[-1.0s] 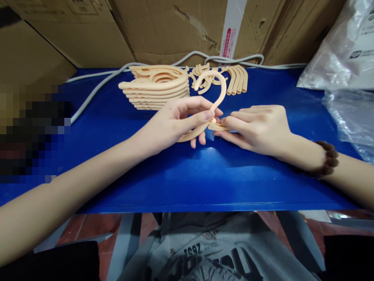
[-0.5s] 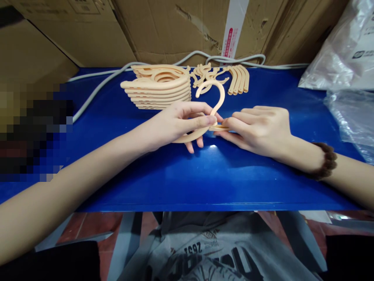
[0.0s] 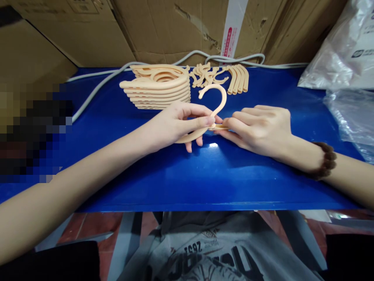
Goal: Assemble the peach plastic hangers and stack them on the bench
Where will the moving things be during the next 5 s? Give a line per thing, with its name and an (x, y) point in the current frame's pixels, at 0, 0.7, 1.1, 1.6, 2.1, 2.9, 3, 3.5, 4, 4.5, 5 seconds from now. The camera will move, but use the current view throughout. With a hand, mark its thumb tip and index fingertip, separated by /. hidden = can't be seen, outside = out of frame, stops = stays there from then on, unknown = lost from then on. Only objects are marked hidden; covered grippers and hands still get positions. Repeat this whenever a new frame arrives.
left hand: (219, 122)/(223, 127) (216, 123)/(220, 128) (215, 124)/(217, 132) (216, 123)/(218, 129) (216, 126)/(215, 134) (216, 123)/(218, 129) (216, 122)/(218, 128) (216, 120)/(219, 127) (217, 128)/(220, 131) (221, 129)/(217, 133) (219, 126)/(215, 130)
right hand: (216, 132)/(232, 128) (216, 134)/(229, 130) stops

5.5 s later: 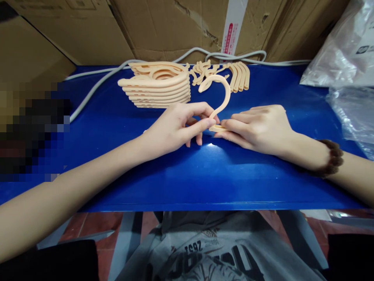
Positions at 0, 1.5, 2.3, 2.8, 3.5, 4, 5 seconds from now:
peach plastic hanger arm: (223, 129) (224, 128) (224, 127) (226, 121) (227, 123) stops
left hand: (223, 122)/(218, 127) (215, 126)/(227, 121) (219, 116)/(217, 127) (220, 114)/(215, 130) (219, 119)/(222, 128) (218, 119)/(224, 123) (216, 120)/(214, 128)
right hand: (217, 135)/(227, 129) (217, 132)/(226, 129) (216, 130)/(228, 129) (219, 125)/(230, 125) (218, 130)/(228, 124) stops

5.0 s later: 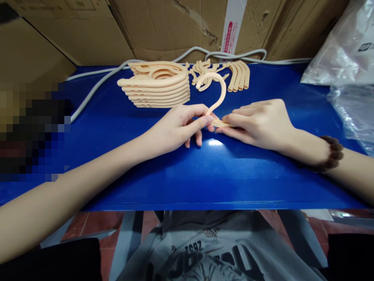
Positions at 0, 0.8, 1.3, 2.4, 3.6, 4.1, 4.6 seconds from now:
left hand: (215, 119)/(214, 127) (215, 119)/(215, 128) (214, 120)/(216, 127) (216, 118)/(214, 129) (219, 121)/(214, 121) (216, 120)/(220, 122) (218, 122)/(223, 125)

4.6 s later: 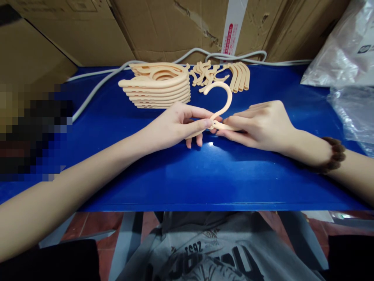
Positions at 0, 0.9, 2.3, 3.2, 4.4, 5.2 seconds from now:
peach hanger hook with one arm: (213, 116) (210, 109) (212, 114) stops
left hand: (218, 123)/(224, 126) (217, 115)/(221, 116) (216, 120)/(222, 127) (217, 120)/(221, 130) (221, 125)/(213, 135) (217, 121)/(218, 132)
right hand: (219, 134)/(226, 128) (220, 130)/(228, 125) (218, 135)/(225, 129) (216, 137)/(224, 127) (216, 137)/(219, 125) (217, 135)/(224, 128)

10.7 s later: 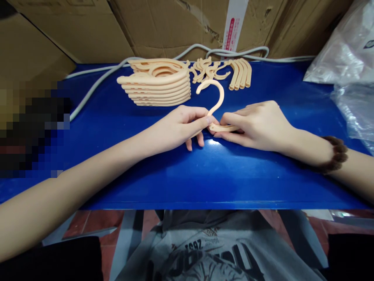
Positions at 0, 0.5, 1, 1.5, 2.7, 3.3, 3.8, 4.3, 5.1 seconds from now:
right hand: (216, 135)/(228, 128) (217, 136)/(224, 128) (216, 136)/(225, 128) (217, 135)/(223, 128) (216, 136)/(221, 128) (216, 137)/(220, 126) (216, 137)/(218, 124) (217, 133)/(223, 128) (216, 134)/(225, 128)

